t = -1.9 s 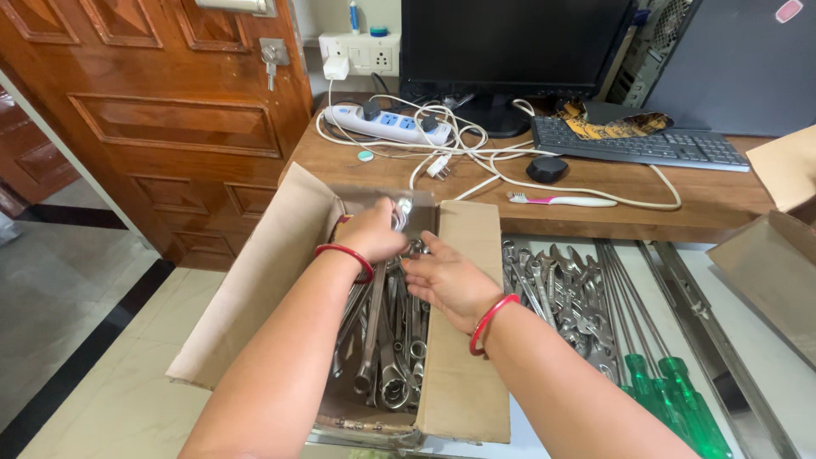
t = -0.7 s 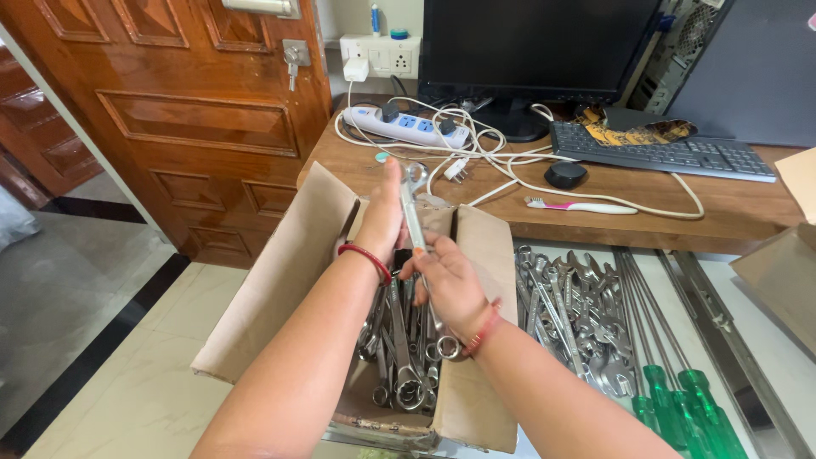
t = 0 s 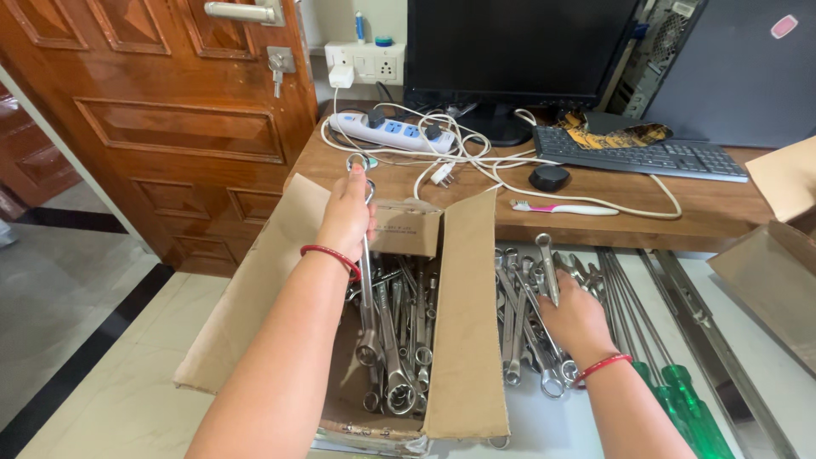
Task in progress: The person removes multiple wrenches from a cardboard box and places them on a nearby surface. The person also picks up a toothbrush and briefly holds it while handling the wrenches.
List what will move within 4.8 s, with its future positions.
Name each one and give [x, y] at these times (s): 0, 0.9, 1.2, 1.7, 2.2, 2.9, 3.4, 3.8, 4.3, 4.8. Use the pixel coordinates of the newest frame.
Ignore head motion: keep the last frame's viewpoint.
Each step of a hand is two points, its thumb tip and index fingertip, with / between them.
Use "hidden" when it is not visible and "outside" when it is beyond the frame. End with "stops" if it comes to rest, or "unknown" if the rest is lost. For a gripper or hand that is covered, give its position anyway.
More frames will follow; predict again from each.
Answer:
long silver ring spanner: [366, 274] [381, 259] [387, 253] [432, 234] [571, 295] hidden hidden hidden hidden hidden
large silver ring spanner: [363, 261] [385, 271] [392, 267] [392, 263] [388, 264] [393, 267] [413, 253] [549, 231] [573, 314] [564, 317]
left hand: [356, 166]/[369, 189] [337, 162]/[362, 179] [339, 161]/[367, 175] [376, 171]/[386, 170] [371, 174]/[381, 173] [375, 180]/[376, 168] [370, 167]/[380, 162] [428, 274]/[416, 273] [422, 292]/[413, 278] [424, 285]/[417, 275]
right hand: [542, 299]/[556, 278] [394, 254]/[401, 247] [394, 265]/[396, 282] [435, 238]/[426, 245] [568, 285]/[564, 290] [505, 251]/[520, 250] [415, 267]/[416, 271] [556, 244]/[538, 246] [574, 315]/[577, 318] [561, 318]/[575, 307]

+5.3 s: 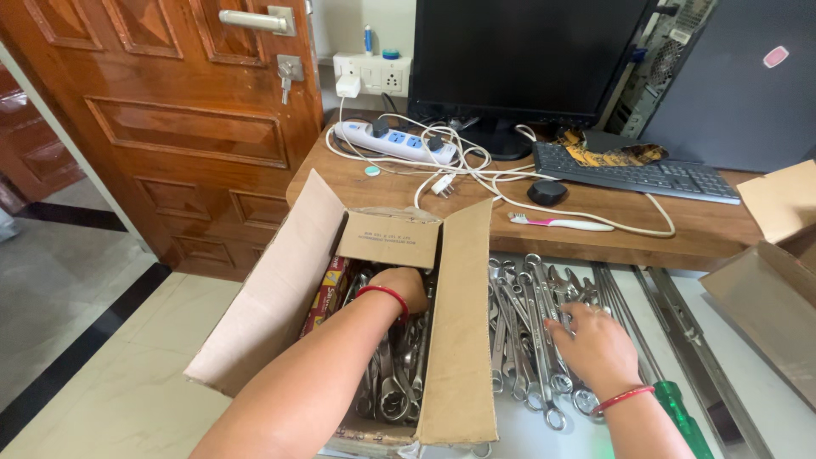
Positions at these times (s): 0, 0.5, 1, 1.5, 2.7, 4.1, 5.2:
thin silver ring spanner: hidden hidden hidden hidden [435, 239] [406, 222] [454, 231]
medium silver ring spanner: hidden hidden hidden hidden [431, 229] [414, 210] [438, 222]
silver offset ring spanner: hidden hidden hidden hidden hidden [408, 241] [419, 225]
left hand: [417, 301]/[410, 295] [429, 297]/[423, 281] [421, 277]/[420, 265] [427, 266]/[429, 247] [441, 232]/[435, 191] [413, 197]/[415, 199] [441, 212]/[440, 194]
right hand: [548, 321]/[567, 308] [418, 219]/[411, 205] [435, 244]/[437, 232] [442, 242]/[456, 217] [459, 230]/[439, 226] [570, 317]/[584, 309] [480, 201]/[469, 203]

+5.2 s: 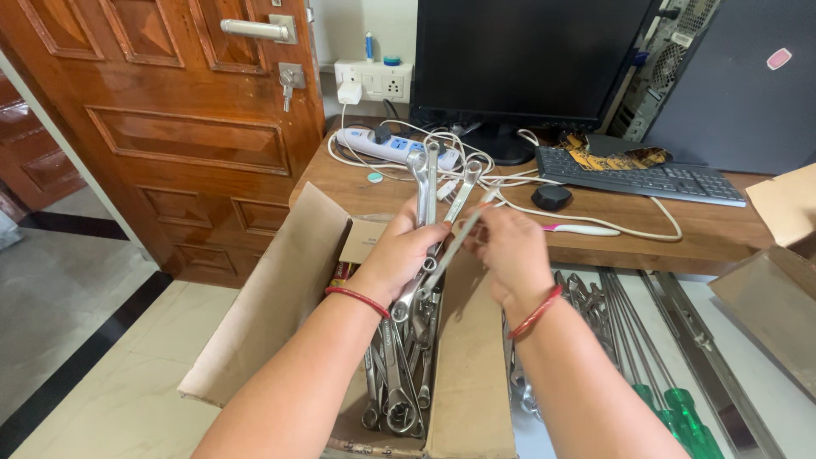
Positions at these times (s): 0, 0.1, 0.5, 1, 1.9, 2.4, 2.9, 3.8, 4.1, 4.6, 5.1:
thin silver ring spanner: [456, 242] [497, 230] [572, 307] hidden hidden hidden hidden hidden hidden hidden hidden
medium silver ring spanner: [441, 233] [436, 237] [433, 239] [437, 239] [538, 243] [589, 346] hidden hidden hidden hidden hidden
short silver ring spanner: [431, 204] [426, 205] [427, 210] [426, 209] [409, 206] [414, 206] [433, 214] [571, 243] [587, 335] hidden hidden
silver offset ring spanner: [422, 236] [416, 237] [415, 243] [418, 247] [410, 254] [412, 260] [419, 253] [397, 233] [392, 250] [447, 271] [452, 274]
left hand: [444, 224]/[443, 204] [440, 222]/[438, 209] [439, 223]/[436, 219] [440, 221]/[439, 209] [422, 207]/[431, 200] [424, 211]/[436, 206] [439, 210]/[452, 227] [419, 199]/[422, 215] [394, 179]/[417, 212] [419, 212]/[433, 213] [434, 209]/[441, 224]
right hand: [483, 212]/[472, 214] [520, 206]/[507, 207] [568, 281]/[572, 288] [537, 258]/[542, 262] [533, 259]/[535, 284] [563, 334]/[579, 344] [487, 242]/[495, 247] [578, 262]/[572, 267] [578, 335]/[582, 341] [558, 324]/[573, 318] [466, 301]/[459, 246]

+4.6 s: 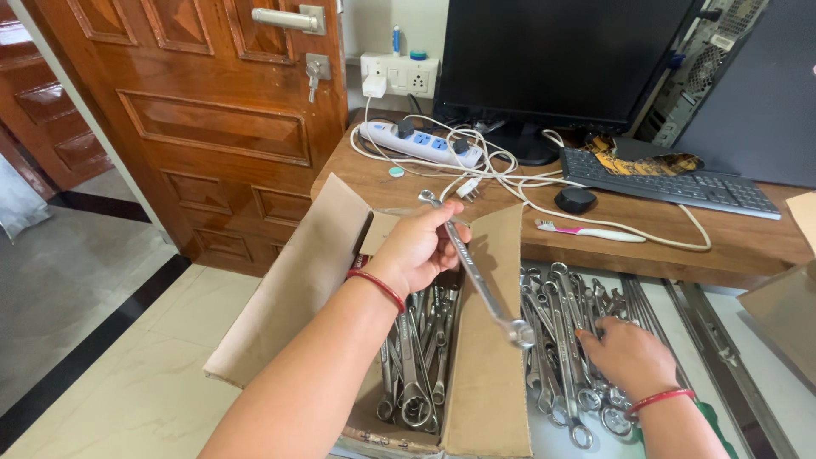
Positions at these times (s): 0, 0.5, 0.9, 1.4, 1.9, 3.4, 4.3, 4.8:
silver offset ring spanner: [473, 268] [480, 270] [546, 266] [596, 347] hidden hidden hidden hidden
left hand: [448, 207]/[461, 209] [464, 204]/[470, 220] [456, 246]/[454, 251] [432, 312]/[421, 291] [449, 316]/[426, 288] [431, 318]/[417, 286] [429, 276]/[418, 223] [437, 273]/[427, 225]
right hand: [583, 328]/[599, 323] [494, 299]/[488, 243] [545, 282]/[548, 240] [580, 338]/[589, 305] [577, 344]/[590, 318] [422, 245]/[416, 264] [438, 243]/[439, 235] [459, 233]/[461, 225]

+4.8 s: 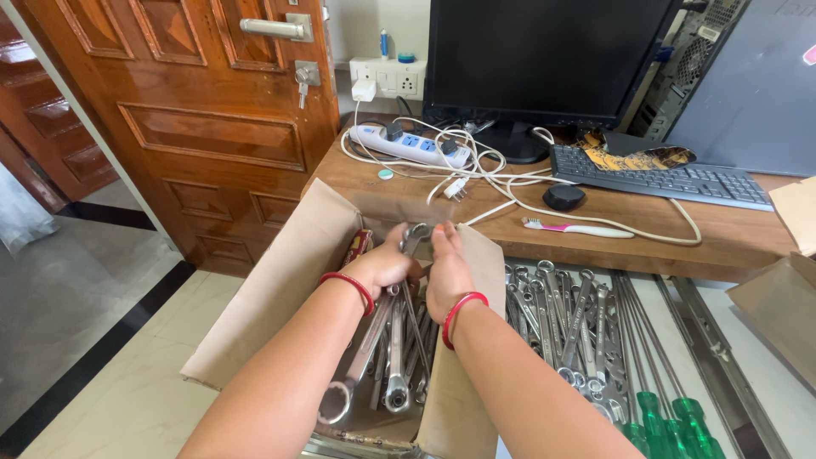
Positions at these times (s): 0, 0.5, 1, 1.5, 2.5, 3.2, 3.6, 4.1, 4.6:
small shiny ring spanner: hidden [412, 238] [441, 238] [539, 211] hidden hidden hidden hidden hidden
slender silver ring spanner: [414, 325] [413, 307] [430, 310] [441, 291] [445, 299] hidden hidden hidden hidden
long silver offset ring spanner: hidden [389, 275] [397, 281] [393, 274] [402, 273] [408, 271] [420, 274] [538, 244] [608, 353]
extra-large silver ring spanner: [372, 325] [383, 281] [392, 284] [386, 284] [396, 285] [402, 286] [407, 284] stops
left hand: [419, 271]/[411, 224] [406, 238]/[394, 190] [418, 236]/[407, 200] [415, 208]/[405, 207] [418, 199]/[414, 210] [427, 201]/[418, 210] [427, 200]/[421, 204] [417, 194]/[412, 198] [421, 194]/[418, 198]
right hand: [439, 231]/[444, 223] [423, 233]/[427, 225] [450, 231]/[430, 233] [540, 207]/[521, 209] [522, 280]/[533, 278] [400, 322]/[433, 314] [413, 309]/[438, 315] [539, 265]/[532, 282] [605, 347]/[614, 359]

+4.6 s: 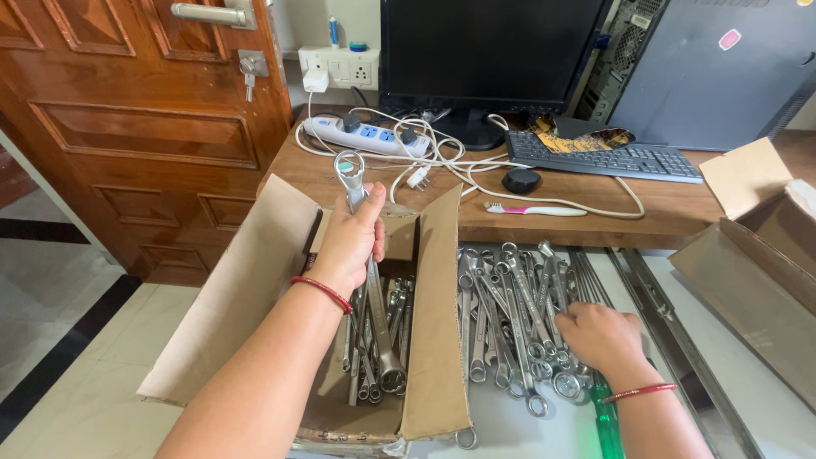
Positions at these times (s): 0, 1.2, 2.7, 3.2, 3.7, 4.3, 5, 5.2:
heavy silver ring spanner: hidden [364, 278] [514, 323] [516, 333] hidden hidden hidden hidden
extra-large silver ring spanner: [371, 273] [362, 268] [369, 268] [372, 268] [374, 269] [386, 270] [530, 251] [493, 316]
big silver offset ring spanner: hidden hidden hidden [361, 278] [365, 279] [374, 279] [358, 260] [357, 261]
left hand: [380, 186]/[378, 190] [363, 178]/[365, 195] [363, 177]/[367, 198] [373, 188]/[372, 195] [361, 181]/[360, 178] [380, 189]/[385, 193] [338, 181]/[349, 172] [334, 181]/[346, 176]
right hand: [564, 320]/[573, 330] [354, 315]/[400, 293] [513, 291]/[516, 292] [496, 282]/[511, 281] [357, 289]/[396, 279] [386, 274]/[406, 275] [535, 210]/[520, 228] [483, 285]/[489, 296]

